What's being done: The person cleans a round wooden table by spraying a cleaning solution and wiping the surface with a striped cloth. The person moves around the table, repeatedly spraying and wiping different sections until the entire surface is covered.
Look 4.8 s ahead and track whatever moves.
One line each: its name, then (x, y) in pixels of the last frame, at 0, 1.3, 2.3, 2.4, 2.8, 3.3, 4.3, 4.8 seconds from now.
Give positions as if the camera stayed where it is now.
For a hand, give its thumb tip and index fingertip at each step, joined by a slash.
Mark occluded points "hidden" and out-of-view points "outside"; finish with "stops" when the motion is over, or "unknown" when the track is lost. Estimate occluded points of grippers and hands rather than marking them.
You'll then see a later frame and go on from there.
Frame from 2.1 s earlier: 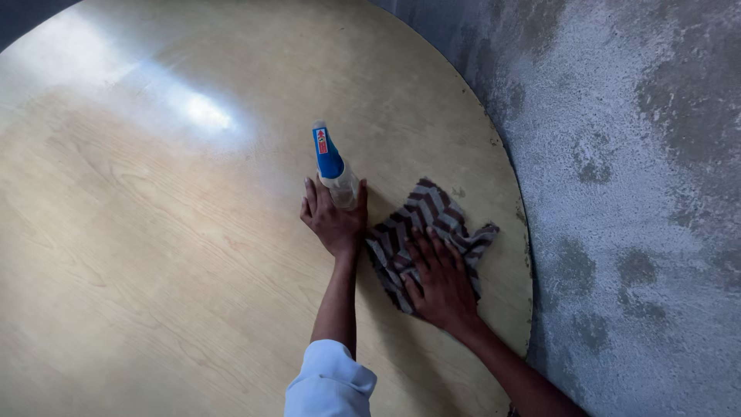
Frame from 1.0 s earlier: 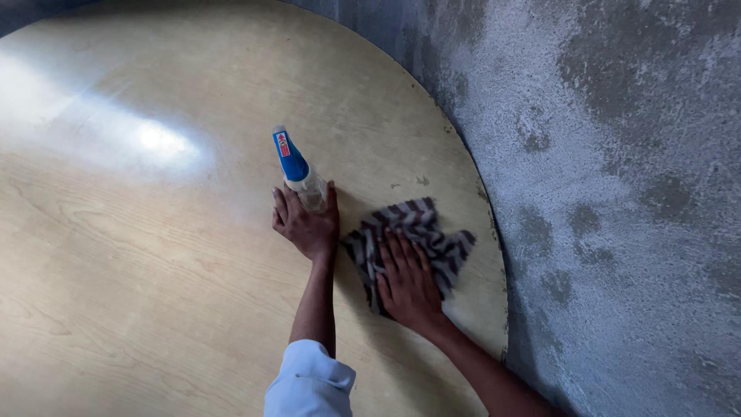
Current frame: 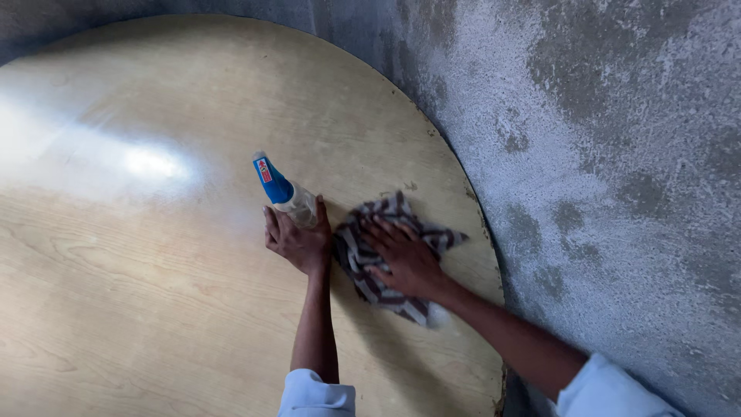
clear spray bottle with blue nozzle: (288, 199) (285, 200) (286, 197) (288, 197) (322, 292) (233, 355) (258, 345) (239, 349)
brown and grey zigzag-striped cloth: (390, 254) (422, 211) (419, 212) (433, 234) (445, 337) (351, 358) (295, 277) (388, 274)
left hand: (320, 197)/(277, 203) (321, 198)/(274, 199) (319, 201)/(287, 203) (320, 203)/(290, 204) (353, 299)/(326, 293) (272, 335)/(235, 339) (280, 334)/(231, 334) (276, 332)/(234, 332)
right hand: (371, 271)/(365, 231) (408, 226)/(410, 192) (409, 226)/(409, 196) (424, 255)/(426, 224) (418, 372)/(411, 337) (334, 389)/(310, 361) (279, 320)/(261, 291) (384, 294)/(376, 262)

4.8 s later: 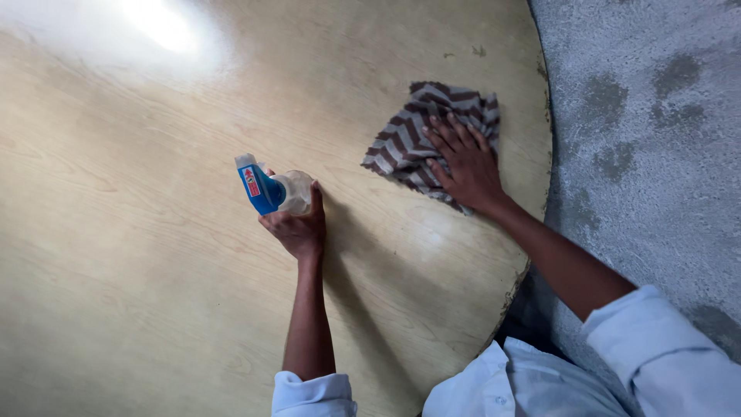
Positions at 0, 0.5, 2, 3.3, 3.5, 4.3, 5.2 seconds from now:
clear spray bottle with blue nozzle: (279, 192) (277, 193) (287, 192) (285, 192) (280, 188) (337, 309) (302, 313)
brown and grey zigzag-striped cloth: (438, 141) (380, 190) (365, 166) (388, 162) (388, 205) (374, 197) (332, 170)
left hand: (317, 182)/(274, 176) (317, 183)/(272, 174) (319, 181)/(287, 190) (317, 182)/(289, 193) (318, 183)/(290, 189) (367, 290)/(320, 289) (318, 303)/(277, 292)
right hand: (430, 163)/(427, 128) (354, 219)/(343, 181) (348, 195)/(323, 166) (353, 191)/(348, 147) (360, 240)/(345, 202) (348, 234)/(335, 194) (308, 182)/(302, 141)

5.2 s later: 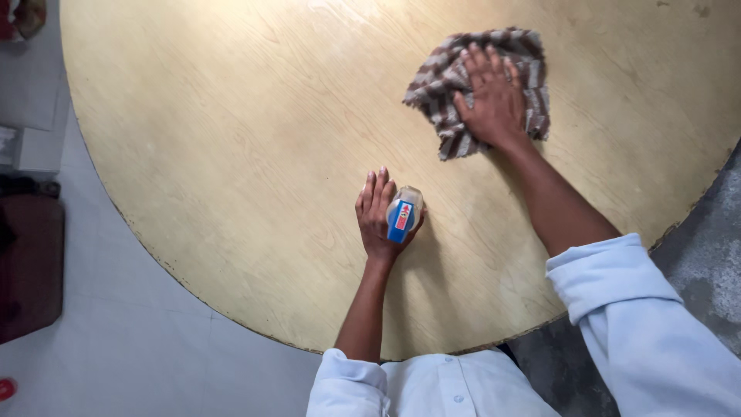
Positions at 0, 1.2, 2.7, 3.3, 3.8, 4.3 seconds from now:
clear spray bottle with blue nozzle: (405, 211) (355, 119) (388, 136) (490, 171) (485, 176) (479, 171)
brown and grey zigzag-striped cloth: (483, 90) (495, 69) (497, 120) (588, 233) (608, 137) (598, 189)
left hand: (423, 209)/(391, 183) (378, 123)/(338, 101) (414, 142)/(374, 114) (516, 181)/(491, 145) (515, 179)/(490, 140) (513, 179)/(497, 150)
right hand: (455, 94)/(467, 50) (479, 71)/(498, 31) (482, 127)/(502, 91) (575, 227)/(610, 205) (574, 116)/(614, 90) (577, 197)/(598, 168)

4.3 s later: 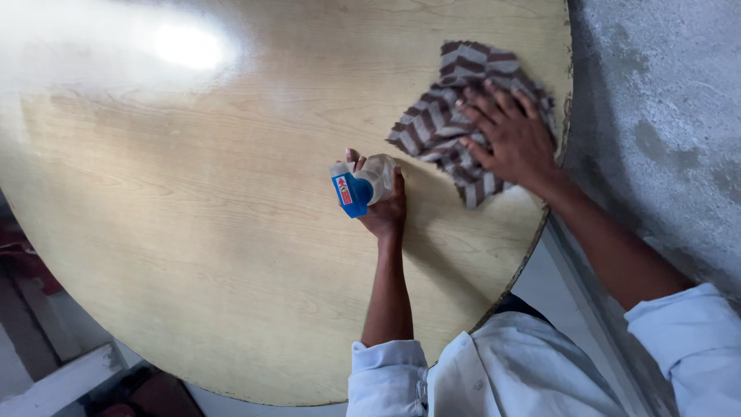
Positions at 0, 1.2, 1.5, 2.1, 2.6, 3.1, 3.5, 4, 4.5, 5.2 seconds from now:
clear spray bottle with blue nozzle: (364, 186) (221, 233) (218, 247) (241, 246) (224, 242) (321, 230) (334, 223) (325, 218) (317, 231) (250, 278)
brown and grey zigzag-striped cloth: (477, 119) (358, 215) (279, 196) (200, 111) (310, 136) (423, 256) (480, 211) (487, 190) (417, 257) (400, 273)
left hand: (398, 168)/(363, 160) (259, 222)/(230, 216) (245, 229)/(210, 225) (254, 227)/(219, 219) (245, 229)/(213, 224) (349, 236)/(307, 214) (368, 230)/(315, 209) (366, 227)/(328, 210) (358, 236)/(313, 217) (296, 275)/(257, 255)
right hand: (464, 140)/(463, 102) (320, 233)/(325, 201) (254, 221)/(243, 191) (180, 119)/(182, 87) (298, 147)/(298, 111) (409, 265)/(414, 236) (466, 212)/(478, 179) (451, 211)/(467, 180) (407, 282)/(395, 255) (360, 288)/(371, 257)

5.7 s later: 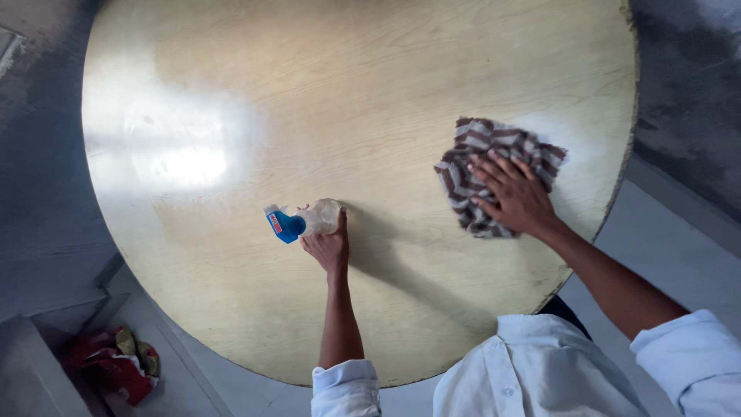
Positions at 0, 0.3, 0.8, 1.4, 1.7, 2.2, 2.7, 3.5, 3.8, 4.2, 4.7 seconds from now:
clear spray bottle with blue nozzle: (306, 221) (305, 229) (323, 231) (310, 230) (307, 229) (317, 229) (413, 191) (405, 178) (401, 175) (380, 201) (307, 233)
brown and grey zigzag-striped cloth: (498, 175) (447, 147) (292, 159) (410, 144) (412, 192) (400, 165) (546, 161) (560, 62) (567, 143) (509, 194) (423, 193)
left hand: (345, 210)/(311, 206) (334, 213)/(299, 208) (337, 211)/(304, 210) (334, 213)/(302, 209) (331, 212)/(300, 209) (349, 218)/(315, 212) (445, 189)/(400, 173) (449, 170)/(405, 155) (448, 171)/(402, 156) (416, 199)/(387, 197) (344, 224)/(315, 233)
right hand: (475, 200)/(474, 167) (419, 164)/(415, 129) (281, 195)/(265, 170) (398, 159)/(399, 129) (385, 213)/(381, 184) (391, 178)/(387, 150) (534, 168)/(540, 137) (538, 77)/(548, 42) (537, 164)/(542, 130) (480, 220)/(473, 186) (401, 219)/(390, 189)

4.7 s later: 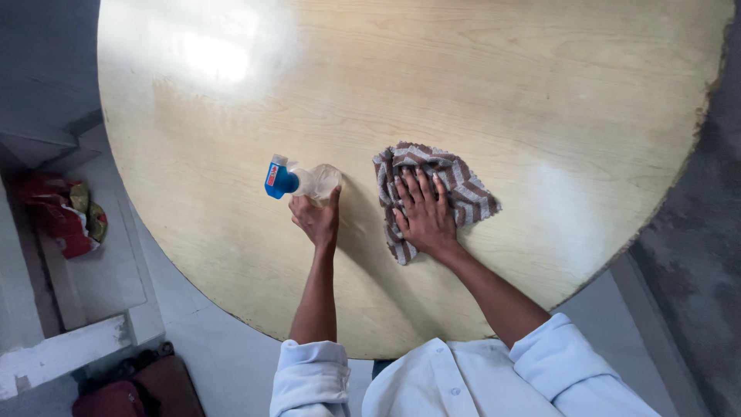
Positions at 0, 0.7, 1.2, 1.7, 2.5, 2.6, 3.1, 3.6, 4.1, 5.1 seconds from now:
clear spray bottle with blue nozzle: (301, 182) (246, 157) (254, 151) (250, 152) (249, 159) (252, 154) (310, 186) (388, 212) (388, 209) (295, 209)
brown and grey zigzag-striped cloth: (428, 197) (319, 68) (303, 83) (308, 173) (273, 70) (279, 89) (372, 204) (469, 245) (514, 278) (365, 231)
left hand: (340, 189)/(308, 184) (269, 149)/(237, 141) (266, 148)/(240, 140) (269, 151)/(263, 171) (271, 152)/(250, 150) (273, 153)/(253, 155) (328, 195)/(302, 175) (403, 228)/(380, 194) (411, 227)/(377, 194) (314, 214)/(283, 199)
right hand: (395, 211)/(399, 178) (290, 77)/(300, 41) (278, 104)/(285, 70) (282, 192)/(282, 160) (257, 87)/(256, 54) (270, 112)/(269, 79) (355, 220)/(362, 190) (455, 250)/(469, 223) (502, 279)/(528, 259) (329, 247)/(330, 213)

